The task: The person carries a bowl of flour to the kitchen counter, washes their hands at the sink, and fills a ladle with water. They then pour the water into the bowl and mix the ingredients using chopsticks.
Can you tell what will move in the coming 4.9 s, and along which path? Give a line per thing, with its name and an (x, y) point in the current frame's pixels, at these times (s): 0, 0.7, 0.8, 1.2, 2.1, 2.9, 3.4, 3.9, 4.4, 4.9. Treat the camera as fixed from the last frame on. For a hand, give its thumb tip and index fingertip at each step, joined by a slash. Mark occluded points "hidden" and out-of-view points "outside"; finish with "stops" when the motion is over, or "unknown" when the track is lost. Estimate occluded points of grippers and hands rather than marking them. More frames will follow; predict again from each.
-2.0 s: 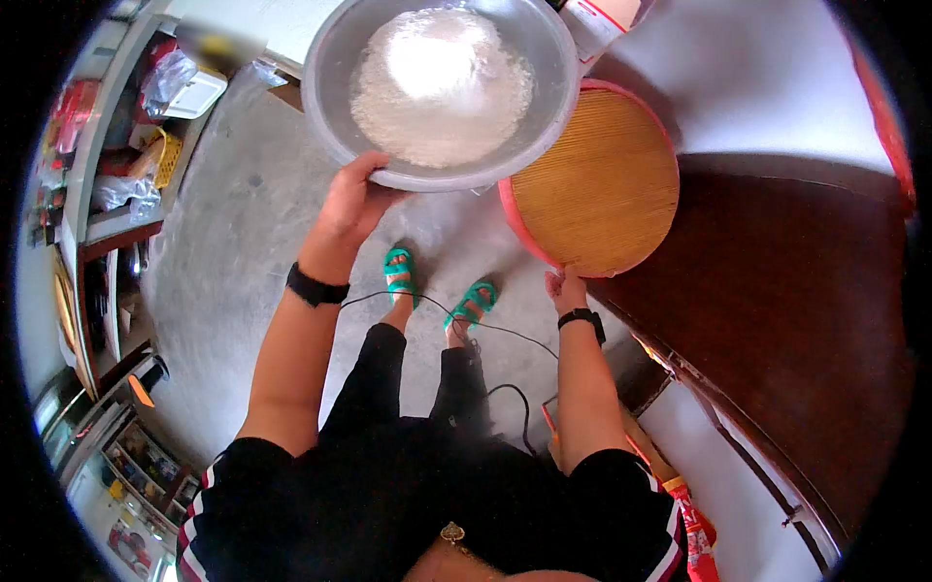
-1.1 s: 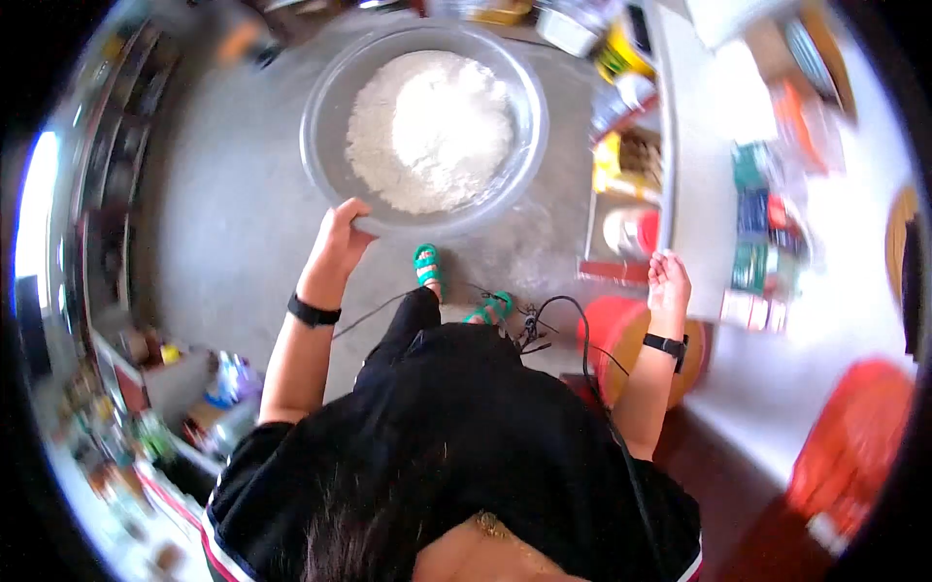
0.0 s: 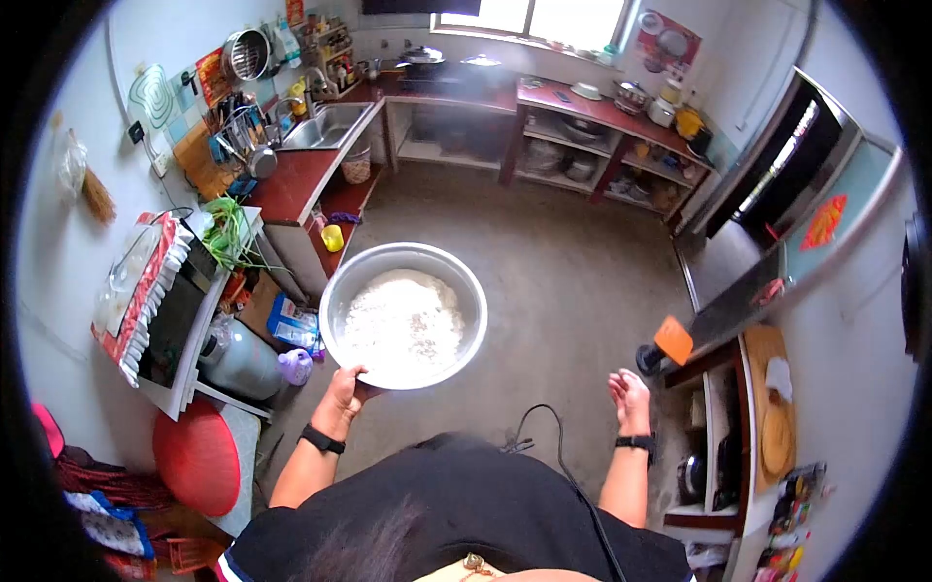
metal bowl of flour: (403, 316) (407, 163) (418, 148) (456, 114) (510, 78) (517, 75) (515, 74) (513, 77) (519, 72) (542, 82)
black smartphone: (562, 97) (562, 97) (562, 97) (562, 97) (562, 97) (565, 86) (583, 88) stops
left hand: (366, 364)/(375, 355) (387, 188)/(392, 191) (399, 170)/(404, 173) (440, 124)/(441, 130) (496, 80)/(496, 85) (513, 78)/(508, 83) (511, 78)/(508, 82) (509, 80)/(504, 85) (511, 75)/(510, 78) (535, 84)/(535, 88)
right hand: (627, 374)/(621, 371) (579, 184)/(575, 185) (571, 169)/(569, 170) (559, 126)/(559, 128) (563, 90)/(568, 89) (565, 94)/(573, 89) (541, 82)/(540, 81) (543, 91)/(543, 90) (545, 95)/(541, 94) (575, 88)/(573, 87)

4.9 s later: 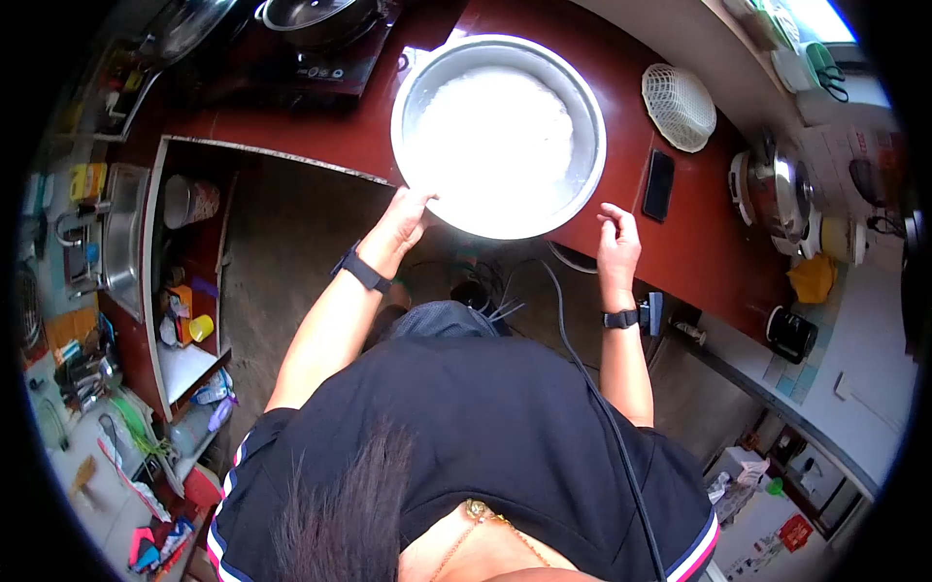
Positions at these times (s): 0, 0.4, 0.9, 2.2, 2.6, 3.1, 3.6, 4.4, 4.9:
left hand: (442, 188)/(450, 179) (345, 206)/(362, 200) (155, 330)/(161, 323) (99, 250)/(103, 234) (103, 236)/(105, 226) (111, 230)/(116, 223) (105, 231)/(107, 225) (114, 248)/(118, 247) (106, 262)/(103, 260)
right hand: (610, 220)/(606, 208) (576, 214)/(566, 198) (148, 266)/(153, 266) (108, 197)/(101, 186) (110, 216)/(115, 205) (106, 230)/(111, 239) (112, 225)/(113, 232) (118, 184)/(119, 181) (129, 223)/(127, 215)

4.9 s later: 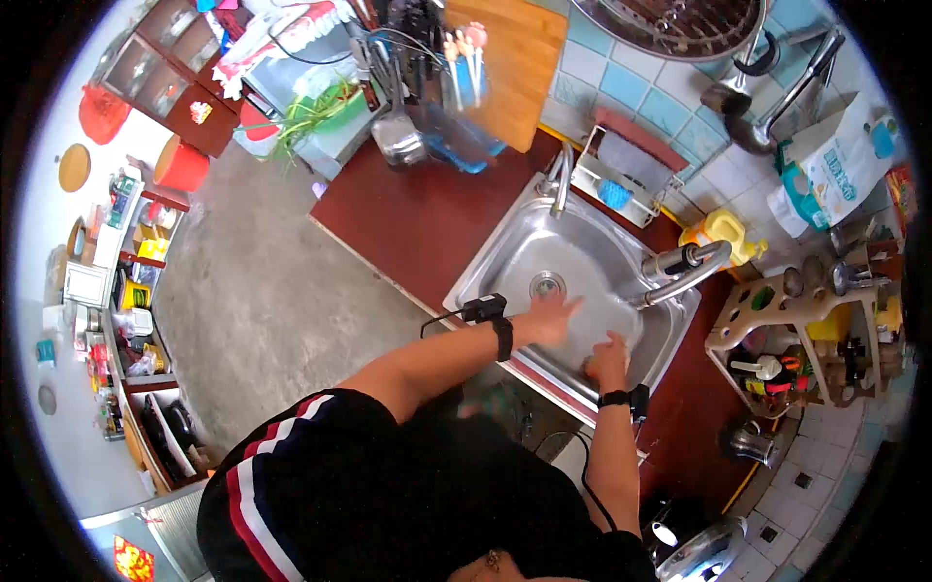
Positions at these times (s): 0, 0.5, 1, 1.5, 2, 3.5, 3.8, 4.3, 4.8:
pair of wooden chopsticks: hidden hidden (364, 10) (302, 406) outside outside outside outside outside
left hand: (565, 318)/(573, 301) (512, 271)/(523, 258) outside (207, 38)/(220, 11) outside outside stops
right hand: (594, 347)/(610, 332) (574, 347)/(584, 335) (523, 344)/(523, 340) (455, 427)/(479, 418) outside outside outside outside outside

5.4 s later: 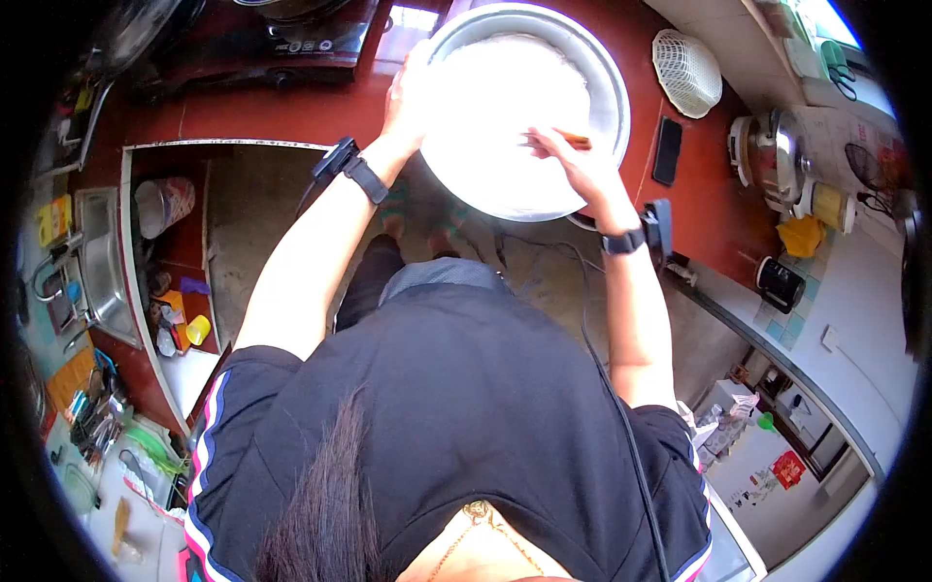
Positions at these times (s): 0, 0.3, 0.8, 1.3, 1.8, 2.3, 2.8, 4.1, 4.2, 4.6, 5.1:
pair of wooden chopsticks: (558, 138) (542, 126) (548, 79) (579, 74) (580, 99) (579, 119) (575, 147) (601, 87) (616, 122) (588, 141) (561, 116)
right hand: (541, 129)/(535, 128) (530, 122)/(525, 117) (541, 80)/(535, 71) (576, 75)/(572, 65) (574, 100)/(568, 92) (566, 120)/(563, 108) (564, 150)/(561, 137) (592, 91)/(588, 79) (607, 122)/(603, 112) (577, 138)/(575, 130) (550, 113)/(546, 100)

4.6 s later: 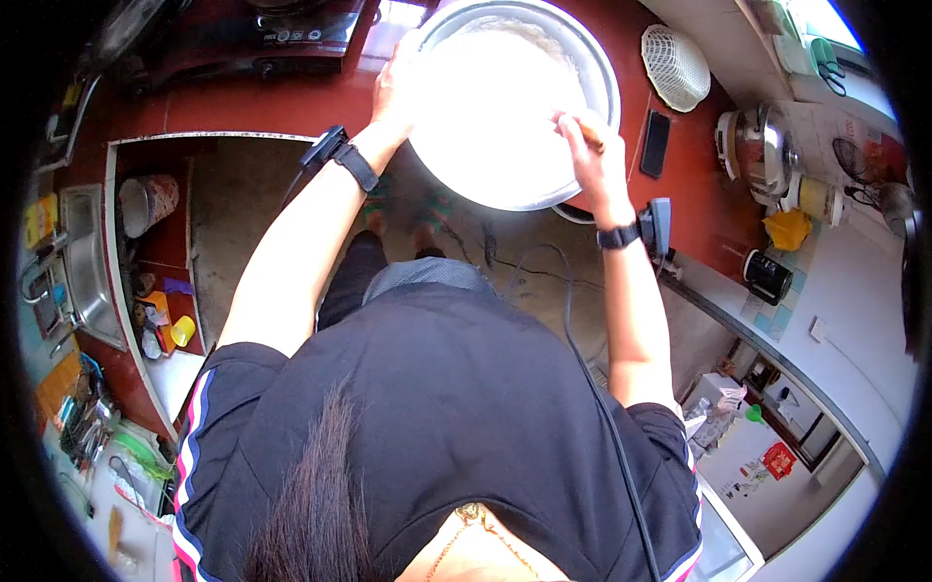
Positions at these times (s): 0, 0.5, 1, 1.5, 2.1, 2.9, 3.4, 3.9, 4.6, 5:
pair of wooden chopsticks: (580, 129) (553, 104) (547, 96) (553, 64) (620, 65) (601, 152) (623, 146) (583, 121) (602, 135) (526, 86)
right hand: (569, 126)/(567, 118) (542, 101)/(538, 89) (537, 92)/(532, 78) (531, 61)/(526, 51) (620, 62)/(609, 57) (588, 140)/(582, 135) (617, 137)/(608, 134) (585, 109)/(570, 106) (602, 122)/(591, 117) (515, 82)/(510, 82)

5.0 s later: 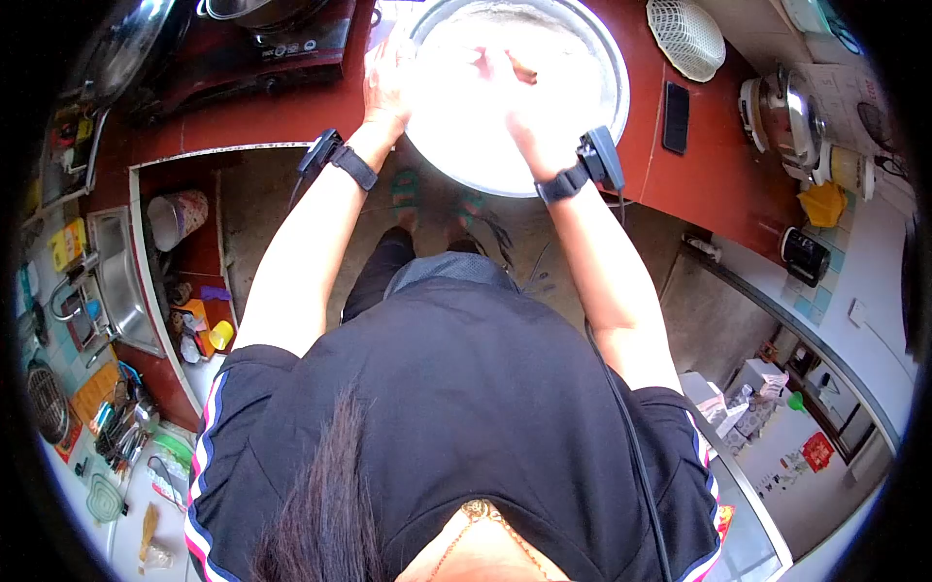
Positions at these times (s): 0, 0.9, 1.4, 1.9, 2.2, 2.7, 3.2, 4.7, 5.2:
pair of wooden chopsticks: (510, 65) (545, 72) (567, 84) (571, 84) (582, 86) (587, 132) (616, 129) (569, 84) (576, 95)
right hand: (494, 63)/(495, 64) (530, 74)/(533, 60) (558, 80)/(554, 74) (564, 84)/(560, 74) (555, 82)/(549, 67) (575, 126)/(571, 114) (594, 120)/(589, 111) (560, 84)/(554, 80) (564, 93)/(559, 86)

